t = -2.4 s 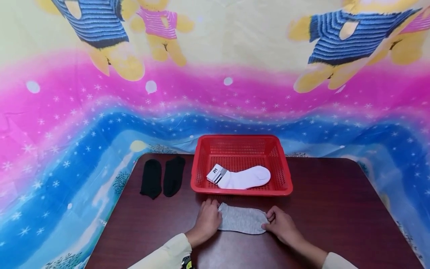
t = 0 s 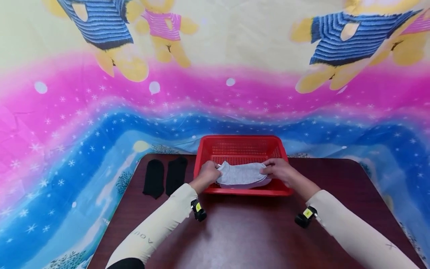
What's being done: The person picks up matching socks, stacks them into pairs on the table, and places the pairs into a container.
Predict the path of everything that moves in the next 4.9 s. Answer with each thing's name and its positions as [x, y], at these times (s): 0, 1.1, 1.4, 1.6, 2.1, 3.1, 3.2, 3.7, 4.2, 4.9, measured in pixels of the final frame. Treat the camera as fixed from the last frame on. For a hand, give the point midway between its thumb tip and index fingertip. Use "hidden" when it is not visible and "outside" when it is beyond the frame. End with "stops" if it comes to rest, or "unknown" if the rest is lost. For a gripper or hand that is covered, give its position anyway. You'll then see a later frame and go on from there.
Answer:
black ankle sock: [176, 176] [176, 176] [176, 176] [176, 176] [176, 176] [177, 173] [177, 173] [177, 174] [179, 183] [199, 209]
left hand: [223, 175] [221, 177] [222, 177] [224, 175] [196, 179] [176, 194] [176, 194] [176, 194] [190, 201] [221, 225]
right hand: [263, 169] [262, 180] [262, 178] [261, 172] [278, 192] [286, 195] stops

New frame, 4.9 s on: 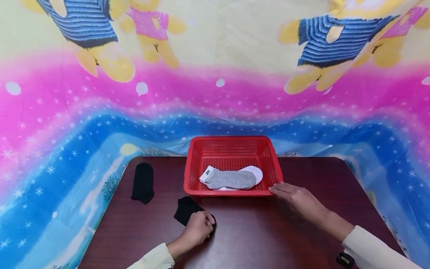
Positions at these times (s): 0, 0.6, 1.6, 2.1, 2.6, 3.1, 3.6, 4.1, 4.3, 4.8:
black ankle sock: [190, 213] [205, 221] [209, 223] [214, 221] [227, 223] [239, 226] [246, 227] [249, 226] [246, 227] [245, 226]
left hand: [213, 228] [219, 224] [190, 211] [194, 210] [205, 216] [217, 225] [224, 226] [228, 221] [232, 231] [230, 235]
right hand: [279, 196] [274, 195] [226, 227] [235, 226] [252, 222] [266, 222] [272, 223] [270, 224] [263, 238] [262, 234]

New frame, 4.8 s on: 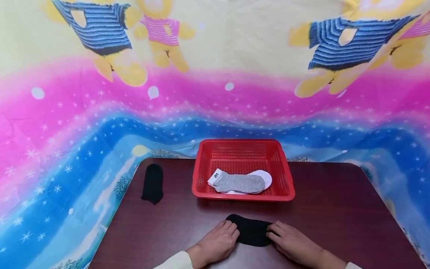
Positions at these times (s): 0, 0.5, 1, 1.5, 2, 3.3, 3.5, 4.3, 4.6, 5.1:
black ankle sock: [252, 231] [253, 229] [254, 230] [253, 233] [248, 224] [247, 218] stops
left hand: [238, 239] [239, 227] [235, 221] [234, 221] [232, 213] [225, 215] [225, 213] [173, 200] [165, 193] [162, 193]
right hand: [270, 239] [272, 232] [276, 227] [274, 225] [268, 216] [268, 212] [270, 212] [293, 204] [282, 199] [280, 199]

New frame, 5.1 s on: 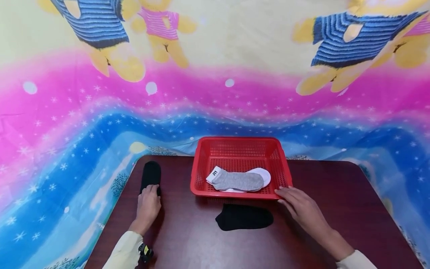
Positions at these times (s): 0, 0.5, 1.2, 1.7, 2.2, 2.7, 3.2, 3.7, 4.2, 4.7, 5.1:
black ankle sock: [151, 178] [151, 178] [151, 186] [157, 197] [167, 207] [172, 210] [173, 210] [173, 212] [173, 213] [190, 221] [221, 231]
left hand: [160, 191] [156, 193] [158, 202] [175, 208] [183, 203] [156, 192] [157, 198] [156, 203] [159, 204] [179, 210] [204, 222]
right hand: [280, 198] [280, 198] [280, 197] [280, 197] [276, 197] [220, 225] [192, 213] [188, 213] [189, 211] [207, 218] [241, 227]

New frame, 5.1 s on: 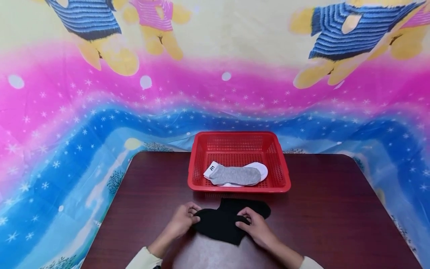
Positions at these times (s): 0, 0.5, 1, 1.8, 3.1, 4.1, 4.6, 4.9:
black ankle sock: [219, 226] [242, 240] [244, 240] [245, 240] [249, 236] [252, 240] [252, 245] [245, 243]
left hand: [202, 217] [222, 238] [227, 235] [229, 251] [227, 232] [229, 232] [254, 236] [252, 235]
right hand: [239, 222] [261, 230] [263, 234] [262, 253] [271, 228] [274, 232] [257, 234] [251, 233]

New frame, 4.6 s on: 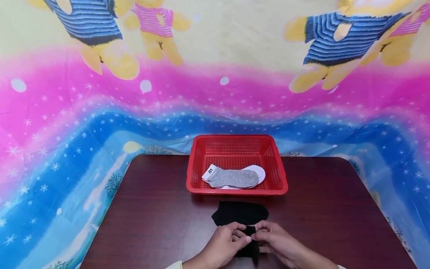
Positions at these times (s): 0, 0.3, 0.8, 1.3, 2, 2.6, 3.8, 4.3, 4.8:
black ankle sock: [250, 247] [243, 245] [235, 242] [248, 248] [243, 242] [243, 243] [241, 213] [241, 213] [242, 217]
left hand: [252, 237] [250, 237] [239, 228] [254, 234] [226, 235] [222, 240] [220, 211] [221, 212] [220, 220]
right hand: [255, 236] [248, 234] [252, 234] [253, 234] [265, 237] [267, 239] [263, 203] [261, 205] [262, 214]

